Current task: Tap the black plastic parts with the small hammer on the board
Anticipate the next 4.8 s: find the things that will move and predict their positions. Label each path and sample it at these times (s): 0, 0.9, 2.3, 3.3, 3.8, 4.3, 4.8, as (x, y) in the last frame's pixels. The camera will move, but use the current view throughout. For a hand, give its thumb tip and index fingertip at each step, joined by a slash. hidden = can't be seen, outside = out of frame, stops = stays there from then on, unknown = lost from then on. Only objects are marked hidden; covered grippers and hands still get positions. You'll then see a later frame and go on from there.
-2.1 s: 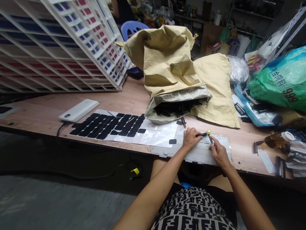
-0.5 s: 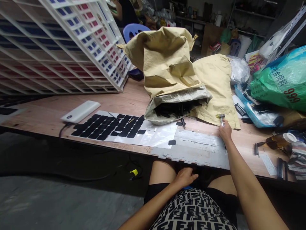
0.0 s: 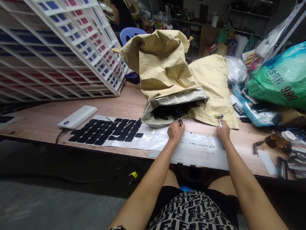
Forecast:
small hammer: (220, 123) (220, 130) (220, 125) stops
black plastic part: (180, 123) (197, 136) (197, 136) hidden hidden hidden hidden
black plastic part: hidden hidden hidden hidden hidden (192, 127) (199, 137)
left hand: (183, 123)/(181, 126) (197, 138)/(197, 135) (197, 137)/(197, 135) (200, 184)/(200, 179) (182, 114)/(179, 114) (191, 129)/(191, 127) (198, 140)/(198, 137)

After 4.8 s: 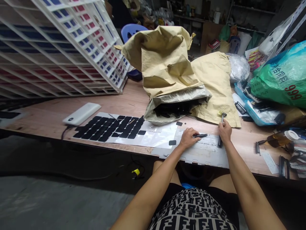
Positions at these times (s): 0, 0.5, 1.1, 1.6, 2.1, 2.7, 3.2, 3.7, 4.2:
small hammer: (222, 124) (209, 142) (209, 142) (222, 123) (222, 122) (222, 123) (221, 122) (222, 122) (223, 125)
black plastic part: (201, 135) (199, 134) (199, 134) (201, 134) (203, 158) hidden hidden hidden hidden
black plastic part: hidden hidden hidden hidden hidden hidden hidden (195, 133) (201, 138)
left hand: (200, 138)/(200, 135) (199, 136)/(199, 133) (199, 136)/(199, 134) (199, 136)/(199, 134) (200, 162)/(201, 159) (202, 181)/(203, 178) (182, 113)/(178, 115) (194, 134)/(192, 134) (200, 140)/(199, 137)
right hand: (221, 123)/(221, 120) (209, 146)/(207, 137) (210, 146)/(208, 138) (222, 125)/(222, 118) (221, 125)/(222, 118) (221, 125)/(222, 118) (221, 125)/(222, 118) (221, 125)/(222, 118) (221, 126)/(224, 120)

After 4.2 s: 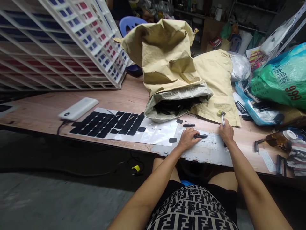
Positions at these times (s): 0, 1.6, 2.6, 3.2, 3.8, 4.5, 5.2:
small hammer: (223, 124) (222, 121) (222, 122) (223, 122) (222, 123) (210, 139) (210, 141)
black plastic part: (189, 125) (189, 125) (189, 125) (188, 115) (205, 134) (201, 133) (201, 133)
right hand: (221, 125)/(224, 119) (222, 124)/(223, 119) (222, 126)/(223, 120) (221, 126)/(222, 120) (221, 126)/(222, 120) (210, 143)/(208, 135) (209, 146)/(207, 137)

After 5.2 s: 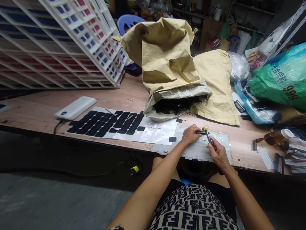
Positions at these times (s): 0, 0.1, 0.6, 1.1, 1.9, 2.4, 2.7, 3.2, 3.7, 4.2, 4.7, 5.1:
small hammer: (210, 140) (206, 142) (212, 139) (223, 122) (222, 122) (222, 122) (222, 123) (222, 123) (223, 127) (207, 141) (212, 139) (222, 120)
black plastic part: hidden hidden hidden hidden hidden hidden (177, 109) (200, 134) stops
left hand: (201, 134)/(202, 132) (201, 134)/(202, 132) (201, 135)/(202, 132) (201, 134)/(202, 132) (200, 169)/(198, 169) (183, 112)/(180, 110) (181, 112)/(178, 110) (200, 136)/(200, 134) stops
right hand: (209, 145)/(207, 136) (207, 146)/(205, 138) (211, 142)/(211, 135) (222, 125)/(222, 120) (222, 125)/(221, 120) (222, 126)/(222, 120) (221, 126)/(222, 120) (221, 126)/(222, 120) (222, 127)/(220, 122) (208, 145)/(205, 138) (212, 142)/(210, 135) (221, 123)/(221, 117)

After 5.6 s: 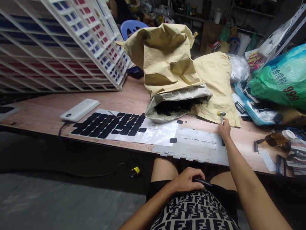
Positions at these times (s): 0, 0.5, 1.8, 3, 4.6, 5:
small hammer: (222, 121) (222, 121) (222, 122) (211, 140) (221, 121) (221, 121)
left hand: (203, 183)/(204, 178) (204, 178)/(203, 173) (199, 134)/(199, 132) (201, 134)/(202, 131) unknown
right hand: (221, 124)/(222, 118) (221, 123)/(222, 118) (220, 124)/(222, 119) (210, 143)/(209, 136) (221, 124)/(222, 118) (221, 124)/(222, 118)

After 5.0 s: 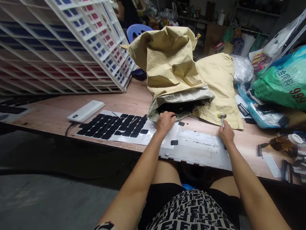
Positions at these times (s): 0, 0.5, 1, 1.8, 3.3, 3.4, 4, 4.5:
small hammer: (223, 124) (223, 124) (223, 125) (210, 143) (226, 123) stops
black plastic part: hidden (182, 117) (204, 136) (203, 135) (201, 173) hidden hidden hidden
left hand: (177, 119)/(178, 117) (182, 120)/(182, 118) (203, 138)/(203, 134) (204, 136)/(204, 133) (200, 176)/(198, 176) (199, 172)/(196, 175) (167, 113)/(164, 114) (171, 116)/(168, 118)
right hand: (223, 127)/(224, 120) (223, 127)/(224, 120) (223, 127)/(224, 121) (212, 146)/(209, 137) (222, 128)/(226, 120) stops

